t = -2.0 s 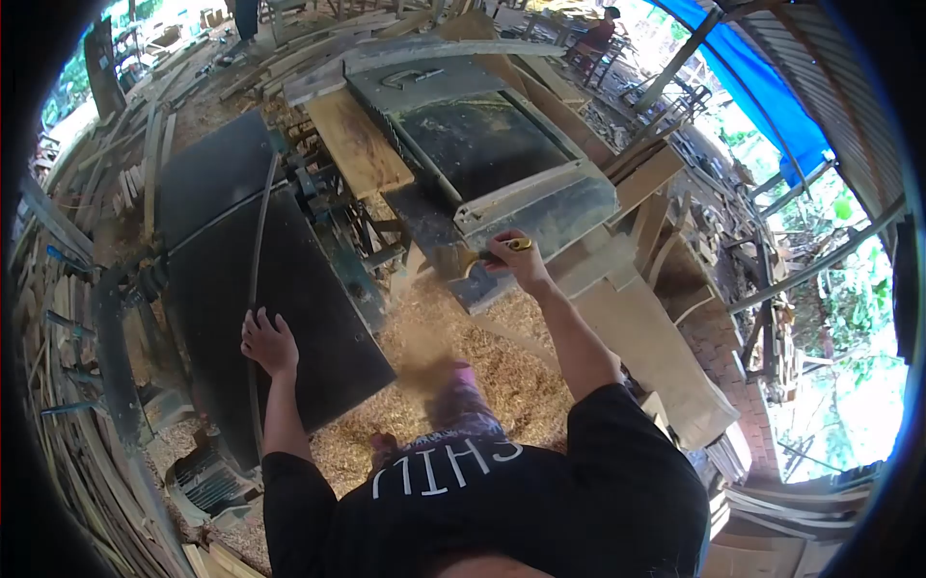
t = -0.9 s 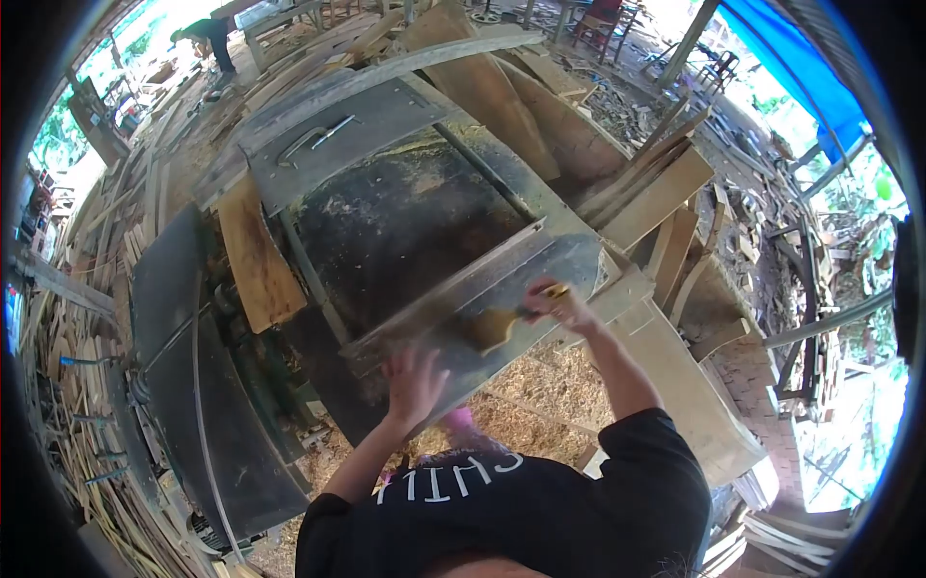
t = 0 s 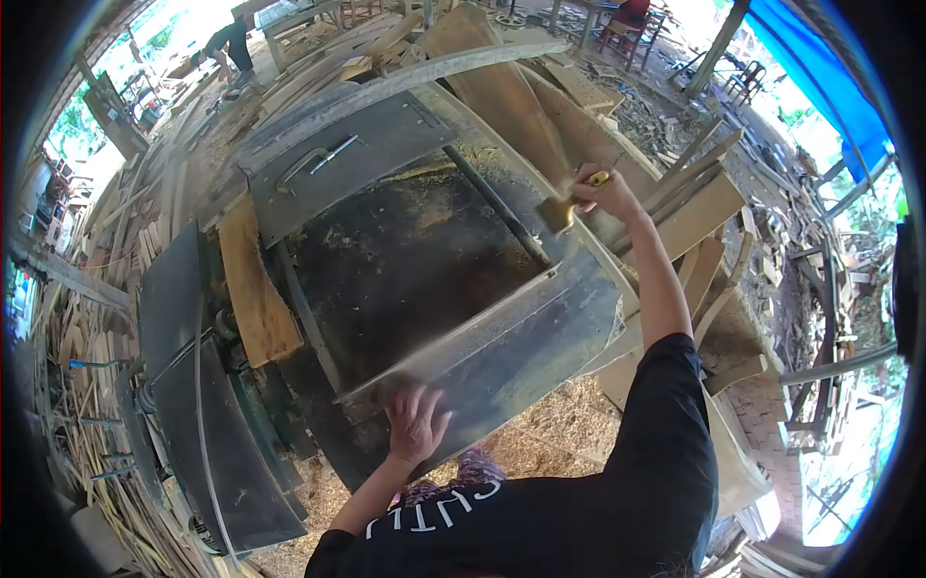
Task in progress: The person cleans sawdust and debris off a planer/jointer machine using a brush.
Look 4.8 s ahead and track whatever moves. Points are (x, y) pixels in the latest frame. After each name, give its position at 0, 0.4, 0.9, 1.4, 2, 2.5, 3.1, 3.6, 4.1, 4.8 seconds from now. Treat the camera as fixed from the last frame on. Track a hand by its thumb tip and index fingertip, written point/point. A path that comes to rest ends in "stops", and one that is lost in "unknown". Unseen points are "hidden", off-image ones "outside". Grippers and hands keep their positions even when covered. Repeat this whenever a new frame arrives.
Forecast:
yellow-handled paintbrush: (574, 201) (553, 201) (513, 151) (403, 181) (476, 146) (507, 166) (492, 135) (488, 115) (521, 156) (553, 199)
right hand: (571, 193)/(575, 193) (555, 178)/(560, 180) (526, 135)/(530, 138) (416, 170)/(417, 165) (481, 137)/(484, 135) (513, 151)/(513, 153) (501, 120)/(503, 124) (500, 99)/(505, 103) (542, 137)/(544, 139) (559, 189)/(561, 194)

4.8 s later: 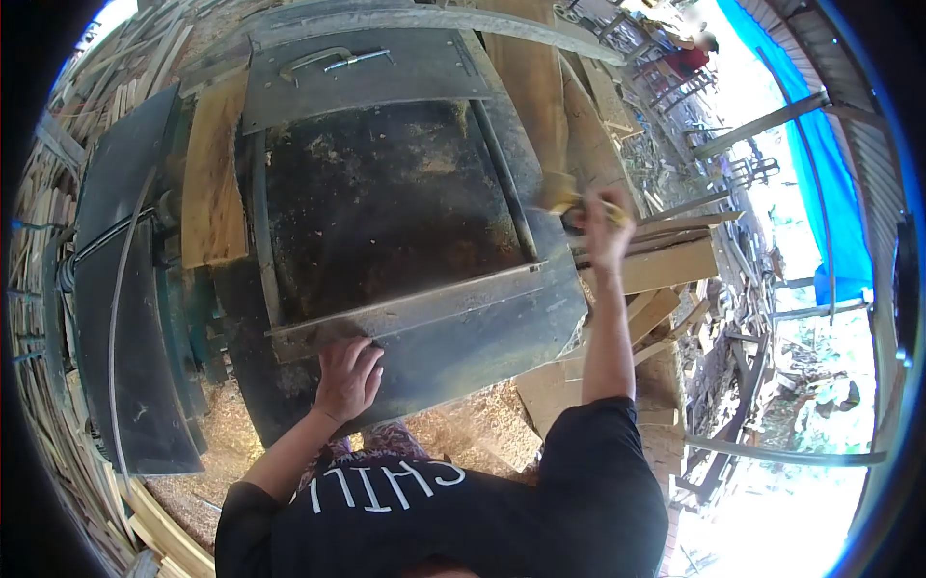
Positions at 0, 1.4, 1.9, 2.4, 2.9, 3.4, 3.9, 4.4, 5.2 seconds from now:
yellow-handled paintbrush: (579, 202) (597, 231) (584, 205) (565, 181) (613, 283) (606, 344) (376, 229) (267, 186) (300, 285)
left hand: (378, 372)/(378, 354) (377, 372)/(377, 355) (378, 373)/(379, 355) (379, 373)/(381, 355) (379, 372)/(381, 355) (374, 381)/(372, 365) (227, 449)/(224, 441) (288, 542)/(289, 544) (235, 504)/(234, 508)
right hand: (590, 196)/(588, 200) (612, 217)/(609, 216) (601, 195)/(602, 196) (588, 173)/(591, 177) (632, 268)/(633, 274) (594, 341)/(596, 337) (361, 235)/(368, 229) (264, 191)/(268, 183) (286, 279)/(302, 278)

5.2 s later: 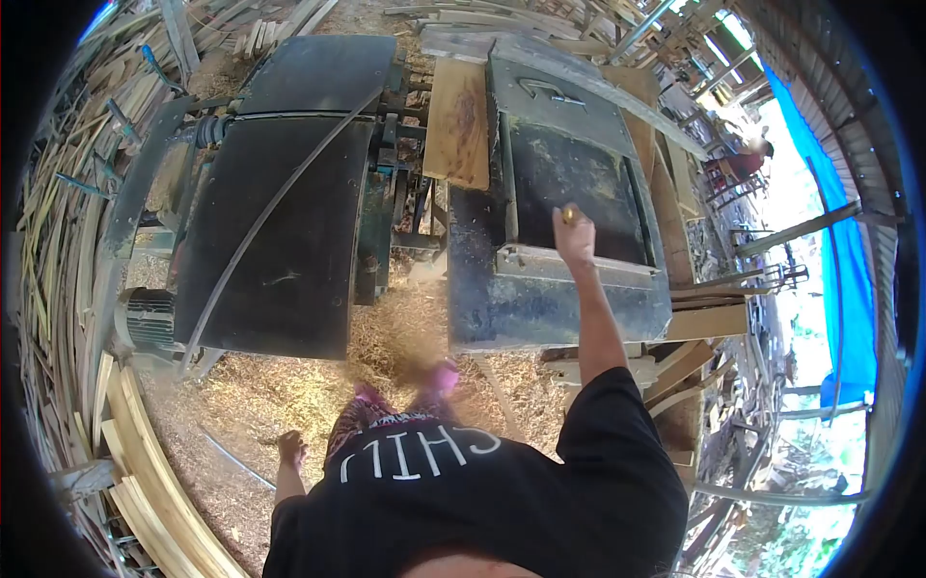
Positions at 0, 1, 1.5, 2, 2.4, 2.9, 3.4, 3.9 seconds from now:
yellow-handled paintbrush: (567, 215) (443, 229) (466, 334) (688, 322) (501, 339) (698, 364) (447, 441) (393, 203)
left hand: (300, 431)/(298, 436) (308, 455)/(309, 457) (320, 449)/(318, 453) (319, 469)/(321, 466) (331, 472)/(333, 471) (332, 509)/(330, 508) (414, 394)/(426, 390) (282, 307)/(275, 298)
right hand: (561, 207)/(567, 212) (438, 238)/(446, 231) (458, 336)/(452, 323) (680, 313)/(679, 314) (519, 340)/(520, 330) (692, 355)/(692, 354) (440, 433)/(438, 428) (382, 201)/(384, 198)

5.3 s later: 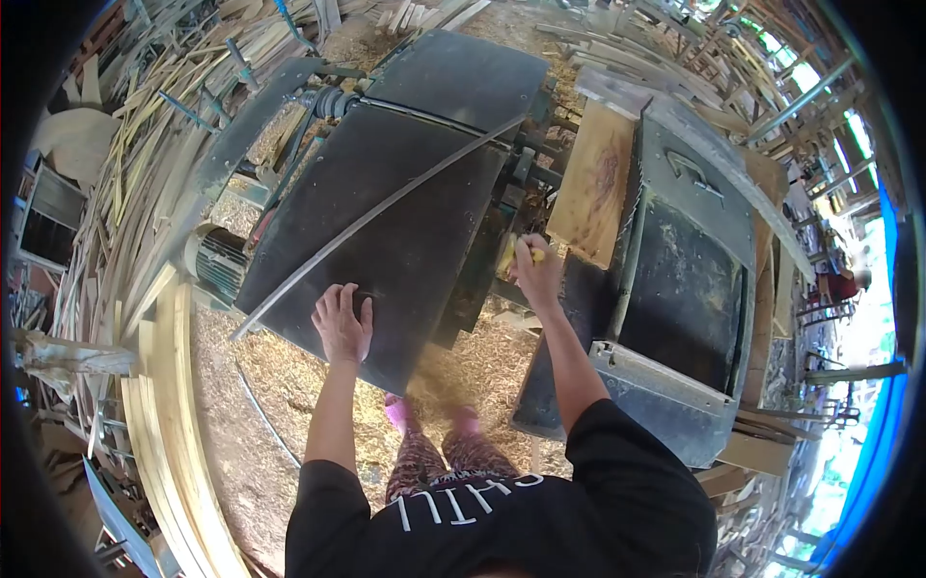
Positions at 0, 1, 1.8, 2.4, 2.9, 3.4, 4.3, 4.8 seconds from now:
yellow-handled paintbrush: (518, 257) (525, 223) (523, 225) (491, 252) (479, 285) (505, 288) (497, 262) (481, 362)
right hand: (517, 245)/(514, 248) (526, 209)/(525, 216) (524, 213)/(524, 220) (485, 268)/(485, 260) (481, 293)/(480, 291) (506, 285)/(502, 286) (502, 253)/(500, 261) (477, 363)/(476, 364)

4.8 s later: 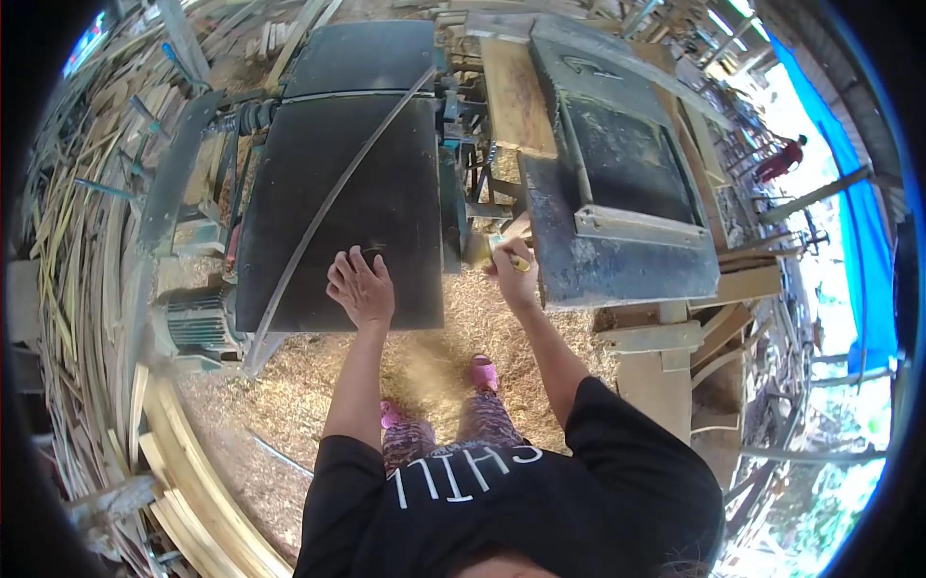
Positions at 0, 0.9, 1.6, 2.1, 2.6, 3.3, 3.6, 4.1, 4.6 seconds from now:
yellow-handled paintbrush: (501, 254) (356, 169) (231, 151) (169, 263) (151, 309) (135, 234) (91, 285) (129, 323) (193, 357)
long thin wooden strip: (327, 205) (312, 241) (204, 459) (200, 497) (169, 425) (141, 408) (128, 400) (118, 389) (122, 389)
left hand: (376, 260)/(356, 250) (251, 319)/(243, 316) (266, 539)/(279, 543) (244, 549)/(259, 557) (185, 500)/(192, 510) (142, 455)/(144, 463) (115, 424)/(116, 431) (101, 412)/(101, 417) (101, 421)/(100, 424)
right hand: (498, 257)/(497, 258) (351, 185)/(351, 185) (221, 146)/(228, 146) (162, 255)/(168, 252) (149, 309)/(154, 310) (130, 241)/(135, 237) (91, 284)/(94, 282) (130, 328)/(132, 323) (190, 353)/(192, 353)

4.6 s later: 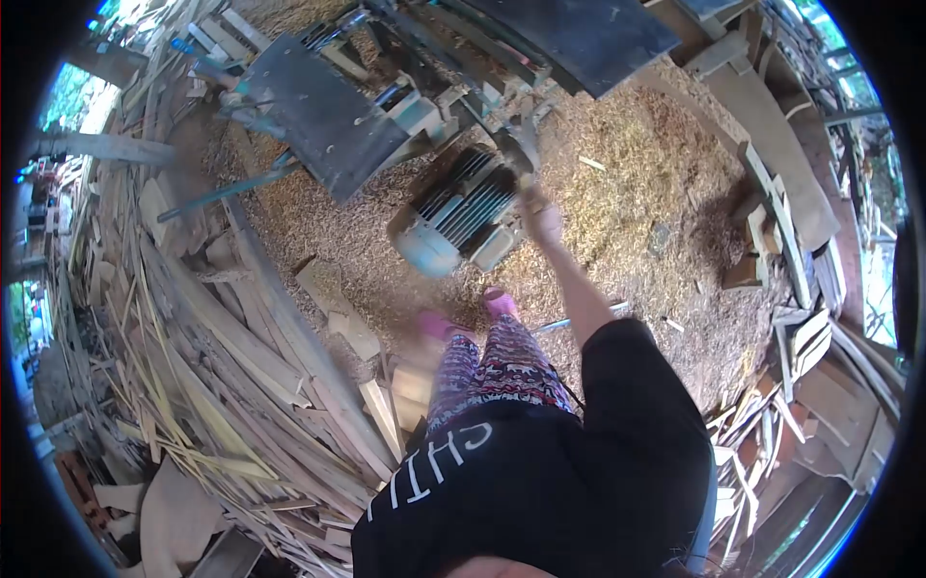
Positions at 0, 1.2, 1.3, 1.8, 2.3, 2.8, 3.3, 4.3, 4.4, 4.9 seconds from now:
yellow-handled paintbrush: (530, 199) (559, 164) (528, 179) (466, 161) (431, 160) (442, 137) (398, 164) (225, 310) (189, 357) (411, 339)
long thin wooden strip: (391, 405) hidden hidden (348, 371) (323, 385) (326, 342) (331, 347) hidden hidden hidden
left hand: (404, 463)/(404, 470) (416, 463)/(414, 469) (415, 460)/(414, 465) (364, 439)/(365, 444) (334, 431)/(334, 438) (318, 406)/(320, 415) (310, 400)/(310, 411) (236, 327)/(238, 336) (232, 350)/(233, 359) (305, 402)/(305, 403)
right hand: (524, 197)/(521, 200) (542, 167)/(544, 167) (514, 183)/(518, 186) (458, 150)/(463, 149) (422, 156)/(423, 156) (438, 139)/(437, 137) (410, 182)/(417, 175) (241, 315)/(250, 306) (238, 360)/(251, 348) (242, 342)/(257, 329)

